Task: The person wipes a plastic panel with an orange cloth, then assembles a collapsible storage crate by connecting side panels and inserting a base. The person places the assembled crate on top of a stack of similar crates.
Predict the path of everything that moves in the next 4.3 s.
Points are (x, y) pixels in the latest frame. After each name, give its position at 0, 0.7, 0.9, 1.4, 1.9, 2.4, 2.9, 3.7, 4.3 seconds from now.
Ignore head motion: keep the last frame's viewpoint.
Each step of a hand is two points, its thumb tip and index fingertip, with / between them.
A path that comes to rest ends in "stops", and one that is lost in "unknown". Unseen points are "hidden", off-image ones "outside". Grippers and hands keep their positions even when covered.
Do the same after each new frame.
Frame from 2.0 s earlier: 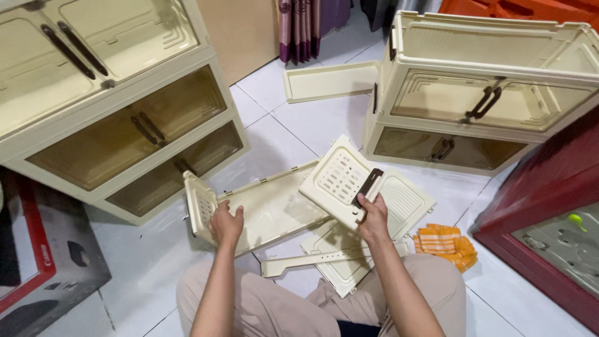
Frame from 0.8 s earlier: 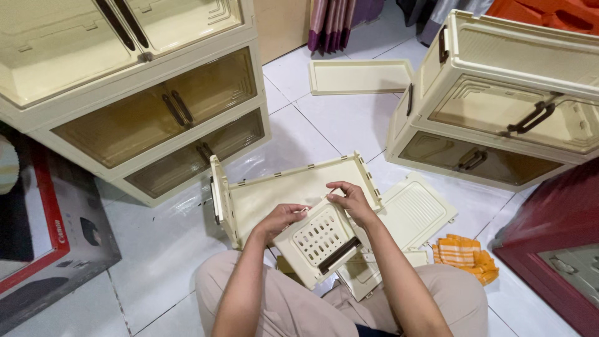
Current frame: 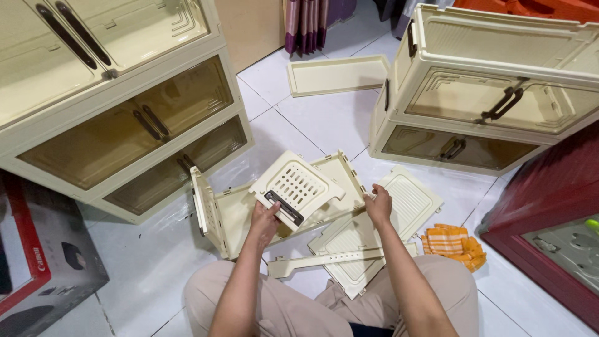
cream perforated side panel with brown handle: (296, 189) (328, 200) (333, 203) (336, 207) stops
cream plastic crate base: (281, 208) (286, 216) (290, 215) (293, 214) (294, 215) (299, 212) stops
left hand: (278, 203)/(271, 192) (305, 206)/(302, 192) (312, 204)/(307, 187) (312, 204)/(303, 193) (316, 205)/(305, 194) (316, 204)/(307, 192) (318, 203)/(311, 196) (323, 213)/(312, 195) (323, 213)/(311, 197)
right hand: (366, 195)/(374, 185) (366, 240)/(372, 237) (368, 244)/(373, 237) (379, 234)/(372, 225) (379, 236)/(372, 225) (380, 237)/(376, 219) (377, 250)/(370, 222) (373, 238)/(369, 221) (370, 227)/(365, 202)

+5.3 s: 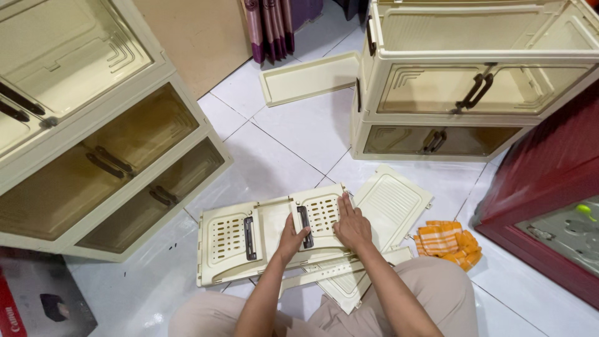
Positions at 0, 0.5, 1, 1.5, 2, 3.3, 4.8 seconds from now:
cream perforated side panel with brown handle: (321, 216) (319, 218) (327, 211) (353, 190) (365, 174) (364, 171) (321, 205)
cream perforated side panel with brown handle: (230, 240) (230, 240) (175, 310) (167, 336) (156, 311) (114, 320) (123, 302)
cream plastic crate base: (274, 231) (274, 231) (274, 231) (274, 231) (297, 225) (281, 234) (245, 240)
left hand: (309, 229)/(297, 212) (309, 226)/(295, 211) (279, 231)/(261, 215) (262, 263)/(242, 229) (232, 229)/(221, 213) (205, 234)/(179, 231) (201, 234)/(191, 230)
right hand: (338, 224)/(343, 198) (328, 220)/(338, 196) (348, 238)/(352, 215) (358, 218)/(363, 219) (369, 200)/(370, 200) (372, 193)/(374, 194) (327, 281)/(318, 265)

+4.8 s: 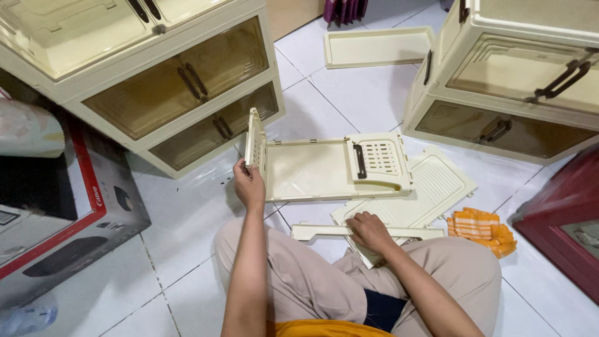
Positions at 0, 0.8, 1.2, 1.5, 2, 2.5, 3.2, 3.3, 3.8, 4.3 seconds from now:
cream perforated side panel with brown handle: (378, 160) (378, 160) (378, 160) (378, 160) (362, 158) (372, 138) (395, 128) (396, 128) (395, 159) (395, 159)
cream perforated side panel with brown handle: (256, 150) (251, 145) (243, 144) (240, 146) (237, 145) (235, 147) (234, 147) (234, 146) (240, 144) (259, 141)
narrow cream plastic strip with holes: (367, 231) (325, 196) (320, 191) (319, 193) (316, 198) (316, 190) (314, 177) (316, 176) (319, 180) (331, 184)
left hand: (253, 166)/(244, 160) (254, 163)/(266, 167) (253, 167)/(261, 168) (247, 168)/(256, 170) (245, 168)/(252, 169) (243, 168)/(249, 168) (242, 170)/(247, 167) (243, 169)/(247, 167) (250, 168)/(254, 167) (266, 168)/(270, 168)
right hand: (353, 237)/(348, 221) (326, 191)/(322, 183) (332, 183)/(333, 183) (347, 191)/(358, 197) (351, 195)/(365, 180) (369, 162)/(380, 150) (386, 170)/(380, 165) (385, 172)/(380, 169) (391, 188)/(388, 180) (404, 203)/(395, 194)

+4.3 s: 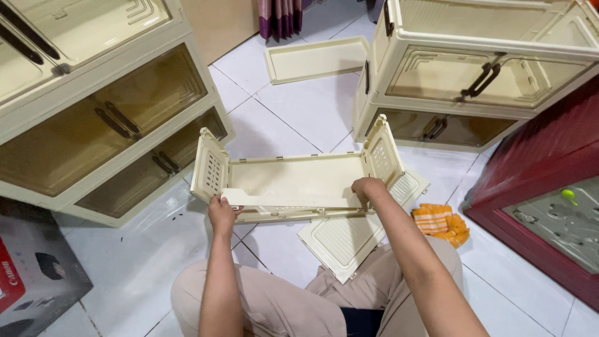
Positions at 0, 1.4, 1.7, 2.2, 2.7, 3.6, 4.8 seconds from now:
narrow cream plastic strip with holes: (294, 200) (297, 202) (297, 204) (299, 205) (297, 207) (283, 205) (282, 205)
left hand: (223, 196)/(228, 194) (247, 206)/(227, 193) (247, 206)/(229, 196) (249, 209)/(231, 200) (251, 210)/(233, 201) (251, 207)/(234, 198) (239, 202)/(238, 203)
right hand: (367, 207)/(358, 198) (358, 198)/(350, 198) (333, 211)/(328, 200) (326, 211)/(318, 201) (327, 211)/(319, 203) (286, 212)/(288, 201) (285, 213)/(286, 204)

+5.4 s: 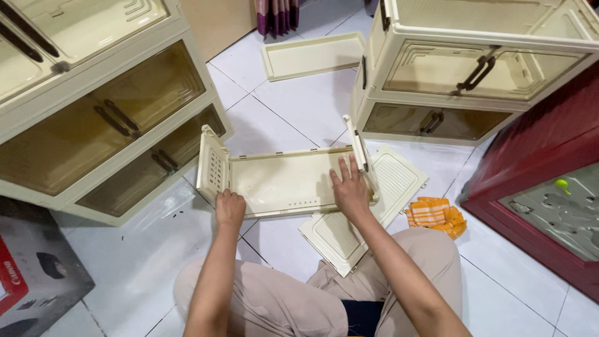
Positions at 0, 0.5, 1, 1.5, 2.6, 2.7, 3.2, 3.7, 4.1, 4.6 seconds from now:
cream perforated side panel with brown handle: (360, 159) (380, 150) (384, 148) (381, 144) (410, 161) (411, 164) (407, 159) (413, 158) (414, 153) (413, 153)
cream perforated side panel with brown handle: (212, 167) (212, 167) (212, 167) (212, 167) (212, 167) (212, 167) (212, 167) (212, 167) (212, 167) (289, 198)
narrow cream plastic strip with holes: (299, 203) (327, 194) (397, 221) stops
cream ribbed plastic panel: (365, 213) (365, 213) (372, 215) (364, 222) (314, 227) (316, 219) (328, 213) (341, 200) (350, 178) (362, 161)
left hand: (237, 202)/(237, 203) (268, 204)/(265, 201) (329, 230)/(309, 215) (316, 219)/(311, 217) (240, 207)/(241, 212) (243, 203)/(246, 210) (260, 193)/(263, 201) (278, 179)/(280, 186) (263, 155)/(284, 168) (338, 220)/(336, 205)
right hand: (336, 187)/(332, 171) (385, 172)/(385, 155) (395, 170)/(396, 150) (394, 161)/(411, 132) (426, 180)/(439, 159) (430, 182)/(441, 162) (409, 181)/(415, 161) (389, 216)/(376, 182) (396, 192)/(386, 174) (400, 192)/(396, 169)

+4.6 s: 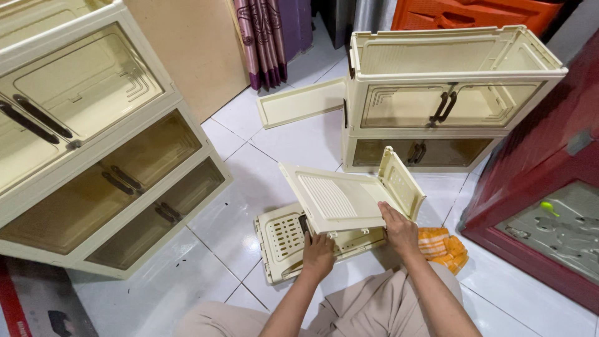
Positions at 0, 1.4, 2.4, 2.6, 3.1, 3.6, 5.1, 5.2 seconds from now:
cream perforated side panel with brown handle: (401, 183) (403, 188) (380, 208) (380, 202) (368, 189) (384, 194) stops
cream perforated side panel with brown handle: (285, 239) (241, 244) (212, 256) (209, 247) (212, 236) stops
cream ribbed plastic panel: (344, 198) (356, 179) (322, 211) (312, 229) (309, 236) (312, 250) (309, 225) (309, 213)
left hand: (334, 257)/(331, 242) (255, 252)/(247, 236) (233, 224)/(254, 221) (234, 220)/(254, 221) (249, 242)/(247, 229) (248, 246)/(250, 238) (237, 244)/(239, 228) (238, 242)/(238, 224)
right hand: (389, 224)/(381, 202) (393, 220)/(391, 197) (373, 238)/(354, 217) (365, 238)/(343, 222) (362, 229)/(367, 197) (381, 224)/(383, 210) (389, 200)/(388, 194) (394, 200)/(384, 191)

